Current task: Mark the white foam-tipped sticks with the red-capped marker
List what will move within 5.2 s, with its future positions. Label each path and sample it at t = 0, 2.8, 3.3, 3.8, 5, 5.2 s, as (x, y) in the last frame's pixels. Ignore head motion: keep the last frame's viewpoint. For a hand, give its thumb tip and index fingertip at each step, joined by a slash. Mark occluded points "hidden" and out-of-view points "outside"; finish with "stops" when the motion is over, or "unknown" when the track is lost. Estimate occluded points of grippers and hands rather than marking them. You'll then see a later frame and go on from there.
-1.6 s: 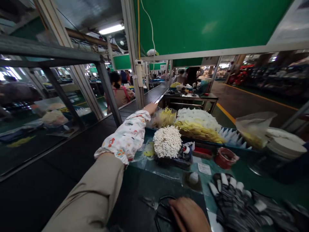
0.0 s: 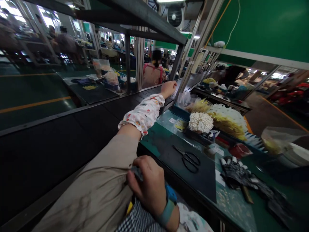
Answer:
right hand: (132, 169)/(132, 171) (224, 140)/(215, 139) (298, 165)/(298, 166) (305, 178)/(304, 181) (301, 187)/(300, 186) (296, 175)/(296, 176)

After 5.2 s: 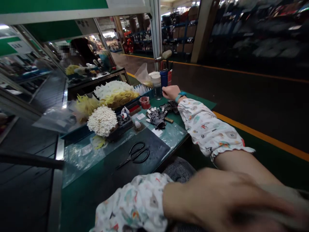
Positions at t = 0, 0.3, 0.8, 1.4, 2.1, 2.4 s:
left hand: (254, 206)/(269, 199) (174, 120)/(170, 114) (173, 116)/(171, 116) (222, 166)/(216, 160) (152, 162)/(152, 163) (77, 164)/(79, 165)
right hand: (163, 92)/(164, 91) (153, 86)/(153, 87) (144, 106)/(145, 101) (153, 102)/(154, 102) (142, 155)/(141, 152) (142, 154)/(140, 151)

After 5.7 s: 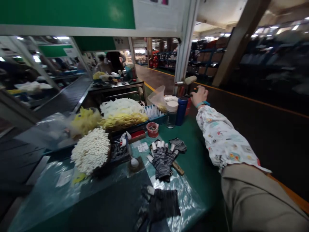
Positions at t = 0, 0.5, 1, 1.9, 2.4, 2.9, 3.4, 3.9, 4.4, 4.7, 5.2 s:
gray knit glove with worn fingertips: hidden hidden (170, 113) outside outside (124, 229) outside outside (104, 229) outside outside
right hand: (191, 95)/(189, 96) (190, 92)/(190, 93) (176, 112)/(179, 112) outside/(141, 230) (135, 224)/(140, 221) (149, 204)/(152, 204) (142, 210)/(152, 199) (142, 209)/(144, 197) outside/(118, 205) outside/(123, 220) outside

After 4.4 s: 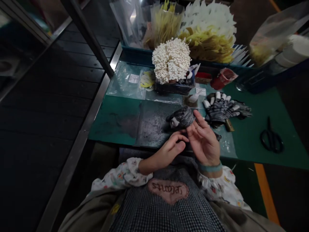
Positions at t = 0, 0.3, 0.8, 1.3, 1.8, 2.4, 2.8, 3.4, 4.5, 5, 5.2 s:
gray knit glove with worn fingertips: (182, 119) (176, 120) (174, 120) (176, 131) (197, 138) (192, 137) (191, 132) (183, 143) stops
left hand: (186, 144)/(192, 142) (172, 123)/(175, 119) (177, 136)/(174, 141) (164, 121)/(162, 126) (179, 123)/(179, 120) (189, 123)/(183, 127) (181, 120)/(180, 121) (190, 136)/(184, 125) (182, 133)/(183, 131) (180, 135)/(185, 133) (181, 137)/(188, 134)
right hand: (197, 127)/(196, 112) (189, 136)/(191, 123) (183, 139)/(184, 131) (191, 145)/(190, 141) (204, 128)/(197, 128) (215, 126)/(200, 125) (208, 130)/(207, 127) (191, 135)/(189, 130) (189, 135)/(189, 135) (187, 135)/(186, 133) (188, 135)/(186, 134)

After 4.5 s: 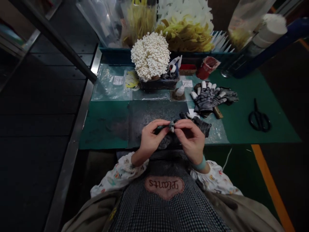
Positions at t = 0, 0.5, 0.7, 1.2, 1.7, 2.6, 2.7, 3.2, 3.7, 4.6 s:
gray knit glove with worn fingertips: (170, 138) (172, 139) (173, 139) (173, 139) (170, 142) (172, 147) (171, 148) (169, 148) stops
left hand: (170, 128)/(170, 126) (168, 130)/(172, 127) (169, 132)/(175, 128) (171, 132)/(175, 129) (173, 130)/(170, 130) (170, 132)/(171, 132) (169, 132)/(170, 132) (165, 134)/(168, 133) (168, 144)/(164, 147) (168, 146)/(164, 143)
right hand: (176, 129)/(175, 129) (174, 130)/(173, 127) (176, 129)/(174, 128) (177, 127)/(176, 129) (177, 126)/(176, 129) (175, 130)/(174, 131) (175, 131)/(174, 132) (174, 134)/(173, 133) (171, 147)/(169, 148) (167, 142)/(168, 143)

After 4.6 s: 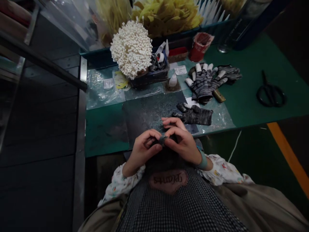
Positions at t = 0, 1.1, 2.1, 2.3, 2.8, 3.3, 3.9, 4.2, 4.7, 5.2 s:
gray knit glove with worn fingertips: (164, 147) (157, 132) (149, 122) (151, 128) (161, 130) (167, 131) (163, 139) (163, 142) (162, 136) (167, 129)
left hand: (163, 144)/(161, 141) (138, 113)/(139, 116) (143, 124)/(140, 111) (144, 127)/(143, 111) (158, 134)/(160, 120) (160, 133)/(158, 128) (157, 138)/(154, 131) (159, 138)/(158, 136) (154, 133)/(151, 128) (159, 141)/(156, 126)
right hand: (163, 140)/(164, 141) (166, 130)/(167, 125) (156, 148)/(149, 149) (165, 135)/(163, 134) (169, 122)/(166, 110) (169, 123)/(168, 115) (167, 134)/(163, 132) (165, 136)/(162, 136) (162, 132)/(158, 131) (172, 114)/(169, 111)

